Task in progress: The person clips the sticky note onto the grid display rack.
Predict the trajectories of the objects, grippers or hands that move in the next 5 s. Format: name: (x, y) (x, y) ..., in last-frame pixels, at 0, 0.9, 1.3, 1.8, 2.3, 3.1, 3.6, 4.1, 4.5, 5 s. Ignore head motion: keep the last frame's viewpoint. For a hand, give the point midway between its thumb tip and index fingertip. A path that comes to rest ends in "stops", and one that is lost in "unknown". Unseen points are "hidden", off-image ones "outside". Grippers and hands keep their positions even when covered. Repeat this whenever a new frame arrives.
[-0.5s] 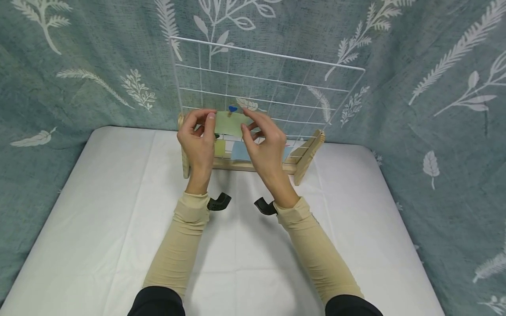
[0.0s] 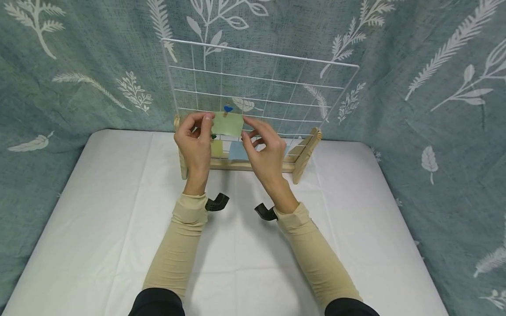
left hand: (218, 117) (219, 129) (224, 139) (231, 157) (226, 175) (219, 187) (218, 195) (223, 200) stops
right hand: (250, 126) (258, 138) (266, 146) (270, 167) (288, 185) (312, 192) (318, 193) (324, 194) stops

